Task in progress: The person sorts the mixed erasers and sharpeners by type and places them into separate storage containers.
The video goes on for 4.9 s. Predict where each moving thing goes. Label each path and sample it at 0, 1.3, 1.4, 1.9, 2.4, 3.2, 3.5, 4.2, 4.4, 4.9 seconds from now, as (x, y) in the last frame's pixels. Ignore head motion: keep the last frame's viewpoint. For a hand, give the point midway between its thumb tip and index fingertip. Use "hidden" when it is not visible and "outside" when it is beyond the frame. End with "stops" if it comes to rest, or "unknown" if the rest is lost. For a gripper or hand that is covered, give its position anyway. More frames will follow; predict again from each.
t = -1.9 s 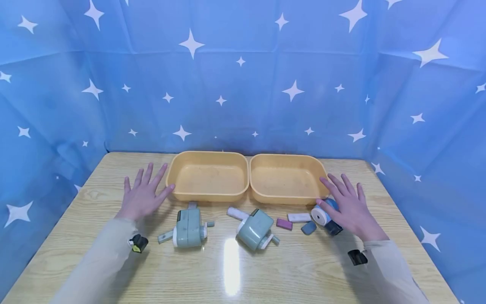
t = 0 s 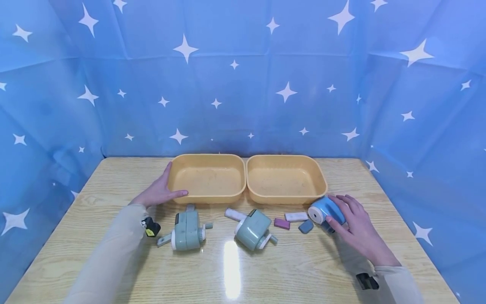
blue pencil sharpener: (326, 214) (325, 213) (325, 213) (326, 213) (332, 211) (345, 210) (346, 207) (337, 199) (332, 197) (322, 191)
right hand: (334, 207) (332, 209) (332, 209) (332, 211) (338, 209) (353, 208) (352, 204) (342, 197) (337, 195) (326, 191)

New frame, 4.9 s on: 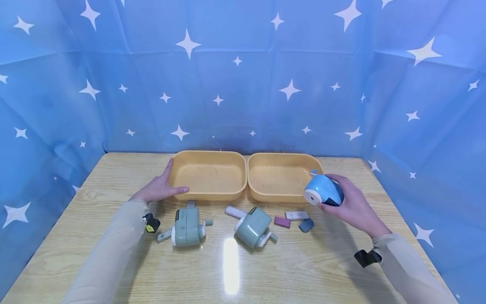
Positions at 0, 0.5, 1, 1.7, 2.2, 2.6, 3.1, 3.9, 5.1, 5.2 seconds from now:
blue pencil sharpener: (323, 191) (313, 184) (303, 179) (293, 177) (286, 177) (276, 178) (268, 178) stops
right hand: (328, 190) (318, 184) (308, 179) (298, 176) (290, 176) (280, 178) (273, 179) (269, 181) (274, 181) (274, 182)

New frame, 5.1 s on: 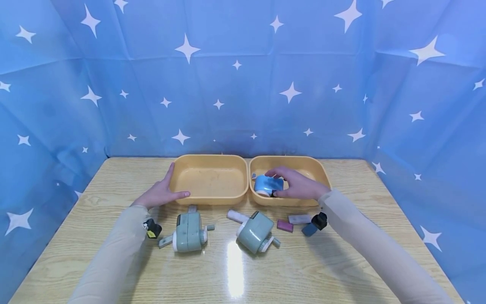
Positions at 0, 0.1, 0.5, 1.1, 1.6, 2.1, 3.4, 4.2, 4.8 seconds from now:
right hand: (276, 185) (276, 186) (278, 187) (274, 196) (269, 208) (264, 220) (262, 230) (262, 230) (266, 228)

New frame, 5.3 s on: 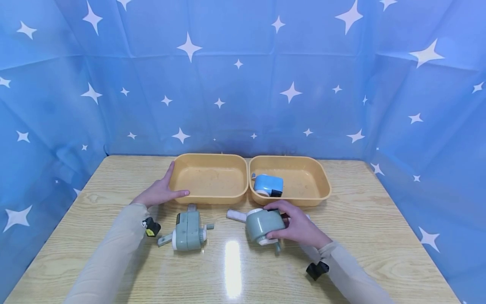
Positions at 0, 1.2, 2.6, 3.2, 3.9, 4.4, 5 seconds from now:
gray-green crank pencil sharpener: (265, 226) (284, 209) (302, 194) (302, 192) (301, 189) (300, 193) (308, 192)
right hand: (271, 223) (292, 207) (310, 191) (311, 187) (310, 181) (308, 182) (315, 183)

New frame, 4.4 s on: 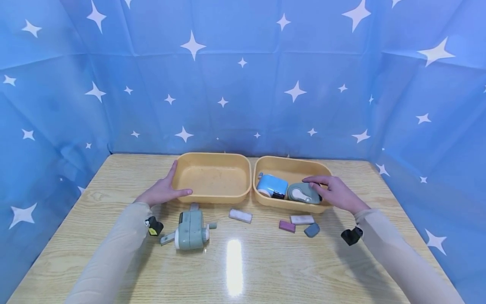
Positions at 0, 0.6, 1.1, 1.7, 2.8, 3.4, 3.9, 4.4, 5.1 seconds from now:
gray-green crank pencil sharpener: (304, 193) (312, 193) stops
right hand: (312, 182) (319, 183) (313, 190) (301, 202) (280, 220) (265, 224) (256, 225) (237, 229) (222, 226)

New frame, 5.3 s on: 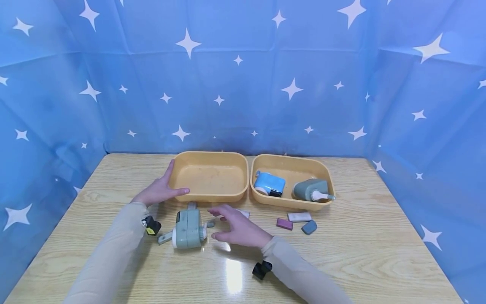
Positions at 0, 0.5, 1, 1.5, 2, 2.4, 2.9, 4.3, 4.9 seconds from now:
gray-green crank pencil sharpener: (188, 230) (188, 230) (188, 229) (188, 230) (189, 230) (192, 230) (200, 232) (231, 229) (242, 225)
right hand: (215, 223) (203, 224) (197, 225) (197, 227) (198, 227) (201, 228) (208, 228) (239, 227) (249, 223)

